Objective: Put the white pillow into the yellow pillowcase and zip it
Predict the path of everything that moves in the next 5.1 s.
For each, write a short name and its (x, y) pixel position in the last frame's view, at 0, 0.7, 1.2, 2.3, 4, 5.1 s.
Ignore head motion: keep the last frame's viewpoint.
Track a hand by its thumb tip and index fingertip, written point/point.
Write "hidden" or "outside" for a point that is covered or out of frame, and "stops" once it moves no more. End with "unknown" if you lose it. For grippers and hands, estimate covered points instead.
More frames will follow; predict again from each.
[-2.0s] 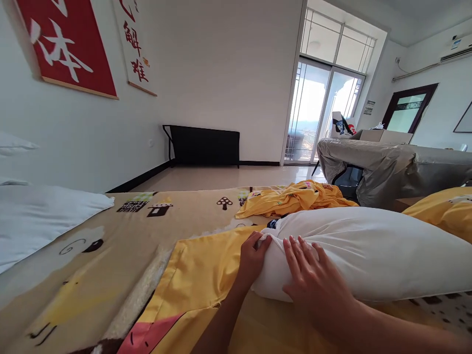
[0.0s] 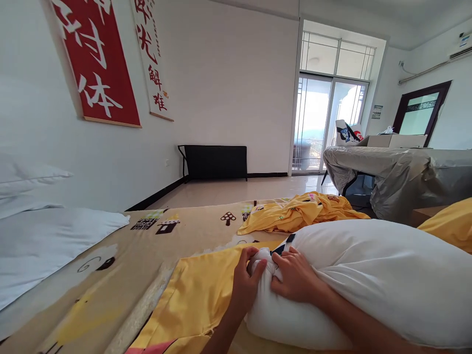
white pillow: (369, 280) (362, 266) (376, 280) (378, 296) (396, 324) (396, 297)
left hand: (263, 257)/(260, 254) (261, 263)/(263, 272) outside/(247, 352) outside outside (266, 278)/(267, 287)
right hand: (274, 278)/(275, 270) (276, 289)/(273, 293) (279, 285)/(279, 293) (276, 281)/(285, 287) (256, 260)/(259, 263) (267, 298)/(273, 291)

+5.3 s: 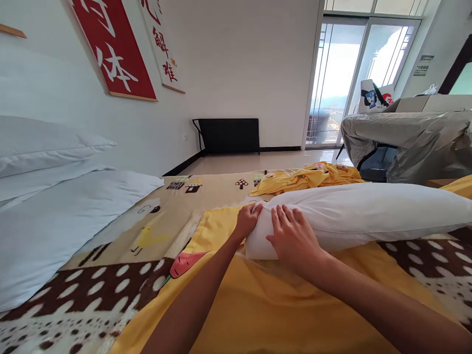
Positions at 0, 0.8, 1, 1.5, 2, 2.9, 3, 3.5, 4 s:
white pillow: (354, 216) (343, 212) (352, 223) (368, 231) (362, 238) (360, 228) (359, 227) (374, 233) (374, 240)
yellow pillowcase with fruit print: (284, 295) (284, 295) (284, 295) (285, 309) (281, 306) (283, 306) (282, 307) (290, 313) (293, 320)
left hand: (262, 205)/(262, 215) (255, 211)/(256, 220) (265, 217)/(264, 225) (248, 244)/(250, 238) (254, 227)/(248, 227) (243, 218)/(246, 214) (238, 225)/(243, 217) (260, 214)/(255, 213) (273, 198)/(271, 197)
right hand: (270, 232)/(271, 209) (262, 222)/(264, 216) (270, 224)/(271, 224) (277, 219)/(279, 220) (273, 237)/(274, 241) (269, 222)/(271, 221) (270, 222)/(271, 221) (271, 230)/(271, 229) (254, 218)/(253, 220)

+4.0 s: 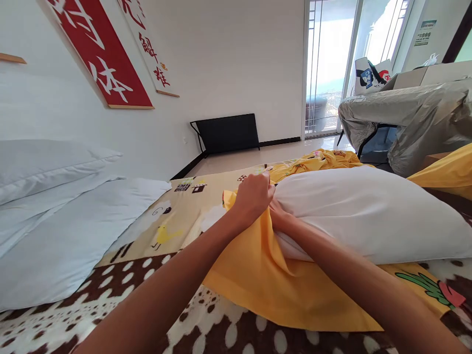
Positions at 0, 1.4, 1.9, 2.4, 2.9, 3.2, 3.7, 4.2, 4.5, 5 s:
white pillow: (361, 214) (365, 227) (367, 218) (368, 212) (363, 211) (370, 204) (364, 212) (363, 216) (360, 221) (348, 233)
yellow pillowcase with fruit print: (284, 277) (233, 276) (235, 254) (270, 251) (293, 252) (298, 244) (291, 251) (276, 231) (275, 242) (259, 242)
left hand: (267, 186)/(266, 186) (253, 182)/(254, 183) (305, 194)/(306, 187) (261, 204)/(262, 203) (266, 203)/(268, 197) (285, 187)/(287, 179) (258, 210)/(268, 202) (313, 246)/(300, 241) (307, 218)/(300, 222) (292, 214)/(287, 223)
right hand: (253, 206)/(253, 208) (274, 213)/(275, 196) unknown

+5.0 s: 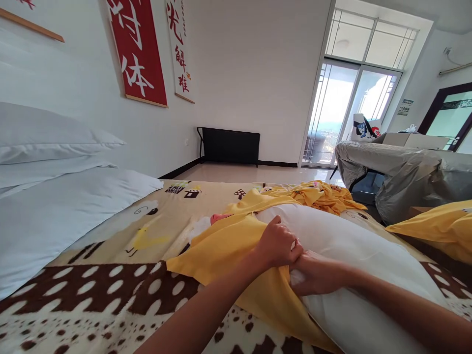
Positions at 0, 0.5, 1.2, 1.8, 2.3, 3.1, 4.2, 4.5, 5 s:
white pillow: (354, 270) (338, 269) (352, 278) (351, 267) (357, 263) (361, 258) (347, 254) (342, 257) (351, 229)
yellow pillowcase with fruit print: (258, 265) (234, 256) (235, 232) (252, 243) (264, 245) (284, 235) (283, 241) (272, 240) (294, 239)
left hand: (299, 241)/(291, 249) (292, 259)/(289, 255) (308, 197)/(311, 198) (248, 193)/(251, 191) (290, 295)/(279, 310) (329, 269)/(319, 278) (238, 215)/(237, 221) (236, 216)/(236, 218) (244, 226)/(246, 231)
right hand: (298, 278)/(291, 273) (299, 214)/(304, 216) (297, 242)/(289, 229) (325, 198)/(314, 188) (313, 289)/(299, 261) (321, 245)/(313, 250) (302, 243)/(300, 243) (316, 277)/(307, 253) (356, 250)/(352, 247)

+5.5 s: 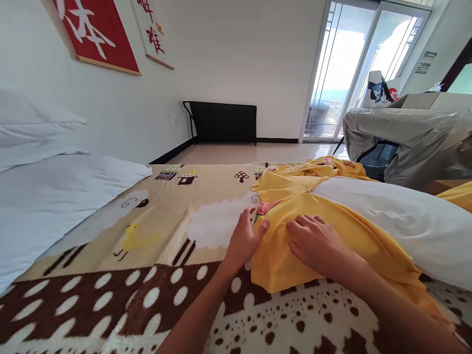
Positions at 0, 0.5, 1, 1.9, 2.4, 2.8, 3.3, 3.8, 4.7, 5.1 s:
yellow pillowcase with fruit print: (321, 231) (322, 233) (330, 236) (324, 243) (314, 241) (317, 242) (326, 231) (322, 235) stops
left hand: (268, 221)/(261, 215) (261, 216)/(265, 222) (266, 218)/(264, 232) (282, 251)/(277, 255) (257, 208)/(255, 215) (271, 232)/(269, 233) (266, 223)/(263, 225) (258, 217)/(252, 225) (267, 242)/(269, 239) (267, 234)/(266, 228)
right hand: (295, 237)/(293, 235) (275, 235)/(274, 241) (279, 227)/(276, 237) (297, 220)/(297, 220) (321, 209)/(321, 216) (314, 211)/(314, 209) (276, 251)/(270, 246) (278, 255)/(282, 265) (278, 233)/(277, 240) (280, 232)/(282, 238)

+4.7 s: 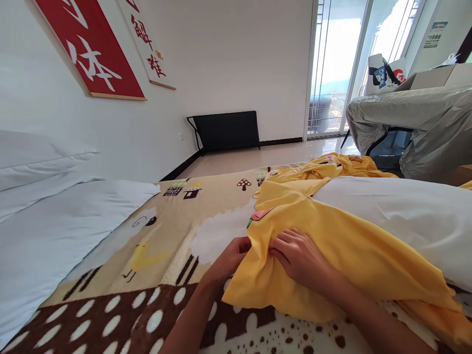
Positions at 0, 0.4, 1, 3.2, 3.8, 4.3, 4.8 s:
yellow pillowcase with fruit print: (321, 246) (325, 248) (316, 253) (311, 258) (315, 264) (314, 262) (318, 256)
left hand: (262, 260)/(266, 255) (264, 250)/(263, 243) (247, 254)/(251, 253) (258, 251)/(264, 246) (266, 275)/(270, 278) (257, 272)/(260, 272) (258, 269)/(260, 272)
right hand: (275, 248)/(274, 255) (278, 246)/(281, 252) (272, 255)/(278, 256) (283, 250)/(284, 245) (306, 237)/(308, 244) (297, 246)/(296, 253) (277, 300)/(277, 308)

